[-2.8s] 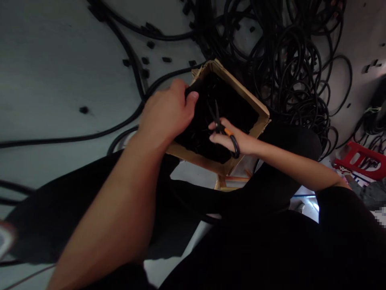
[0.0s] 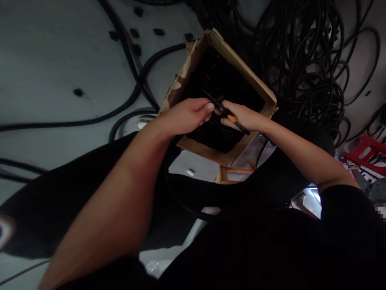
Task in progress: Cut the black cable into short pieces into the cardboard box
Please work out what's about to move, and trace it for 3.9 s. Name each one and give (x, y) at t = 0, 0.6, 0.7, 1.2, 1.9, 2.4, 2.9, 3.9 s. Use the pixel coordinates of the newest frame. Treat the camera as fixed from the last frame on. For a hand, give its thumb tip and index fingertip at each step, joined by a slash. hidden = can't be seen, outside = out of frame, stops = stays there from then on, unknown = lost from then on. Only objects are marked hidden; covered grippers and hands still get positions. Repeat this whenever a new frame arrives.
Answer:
black scissors with orange accent: (226, 114) (227, 110) (226, 110) (225, 107) (227, 111) (230, 111) (236, 106) (231, 111)
thick black cable: (167, 165) (184, 152) (177, 155) (175, 156) (170, 156) (173, 146) (189, 148) (181, 155)
left hand: (216, 106)/(207, 117) (204, 95)/(205, 103) (209, 101)/(208, 106) (208, 98)/(206, 95) (207, 100)/(202, 109) (215, 97)/(209, 108) (207, 92)/(206, 104) (214, 107)/(206, 116)
right hand: (221, 121)/(219, 116) (221, 116)/(219, 111) (221, 117)/(219, 112) (218, 112)/(220, 113) (223, 119)/(219, 115) (229, 118)/(222, 113) (230, 115)/(225, 108) (228, 119)/(226, 116)

